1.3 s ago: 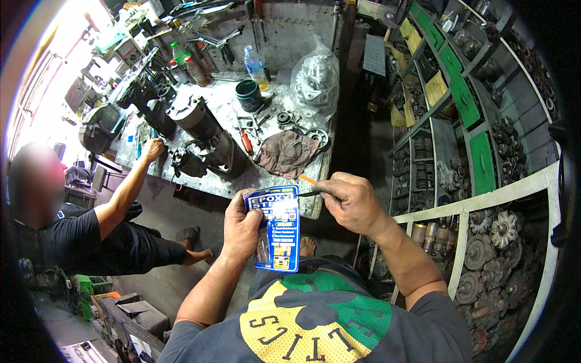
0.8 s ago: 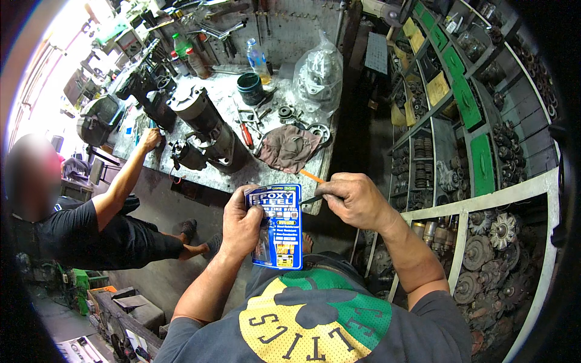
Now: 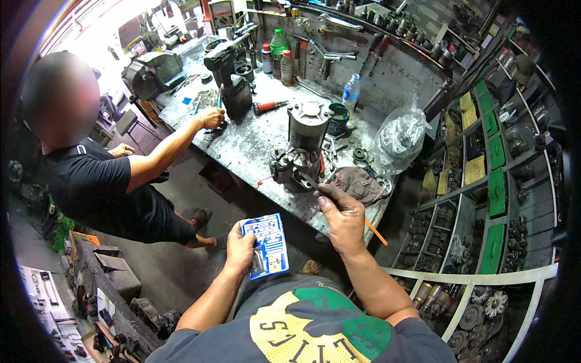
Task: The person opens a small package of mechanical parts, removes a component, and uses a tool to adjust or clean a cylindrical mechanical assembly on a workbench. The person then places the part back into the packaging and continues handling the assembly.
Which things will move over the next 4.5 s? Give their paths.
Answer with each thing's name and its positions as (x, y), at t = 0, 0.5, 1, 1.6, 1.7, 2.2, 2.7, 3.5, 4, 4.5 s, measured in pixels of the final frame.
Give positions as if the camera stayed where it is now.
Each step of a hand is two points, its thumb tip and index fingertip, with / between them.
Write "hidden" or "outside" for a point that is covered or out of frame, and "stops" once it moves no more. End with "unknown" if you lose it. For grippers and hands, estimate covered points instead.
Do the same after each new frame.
blue epoxy steel package: (265, 245) (241, 230) (243, 227) (244, 227) (243, 228) (244, 228) (243, 224) (240, 219) (240, 215) (257, 165)
flat dark metal blade: (314, 184) (290, 180) (294, 184) (294, 184) (294, 184) (294, 187) (297, 186) (293, 190) (316, 185) (371, 204)
left hand: (252, 235)/(257, 224) (231, 218)/(237, 211) (234, 215)/(242, 208) (235, 215)/(242, 208) (235, 216)/(242, 208) (235, 215)/(243, 208) (234, 212)/(242, 204) (232, 207)/(237, 200) (231, 205)/(236, 196) (248, 160)/(234, 147)
right hand: (319, 200)/(318, 187) (294, 193)/(295, 183) (297, 200)/(300, 190) (296, 201)/(300, 190) (295, 200)/(299, 189) (295, 202)/(298, 192) (302, 200)/(304, 191) (295, 203)/(299, 193) (329, 196)/(326, 182) (370, 210)/(370, 200)

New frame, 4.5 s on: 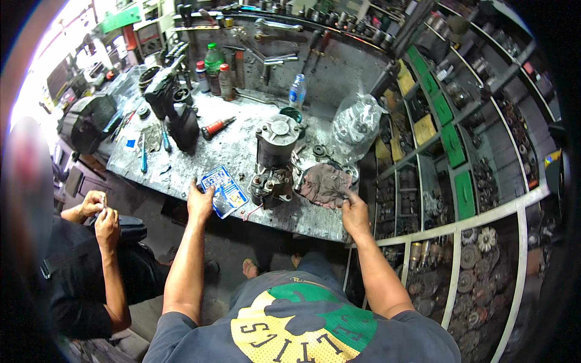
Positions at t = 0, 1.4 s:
blue epoxy steel package: (223, 191) (218, 181)
flat dark metal blade: (346, 194) (328, 196)
left hand: (213, 189)/(194, 180) (317, 208)/(312, 187)
right hand: (346, 200)/(344, 191) (335, 197)/(332, 195)

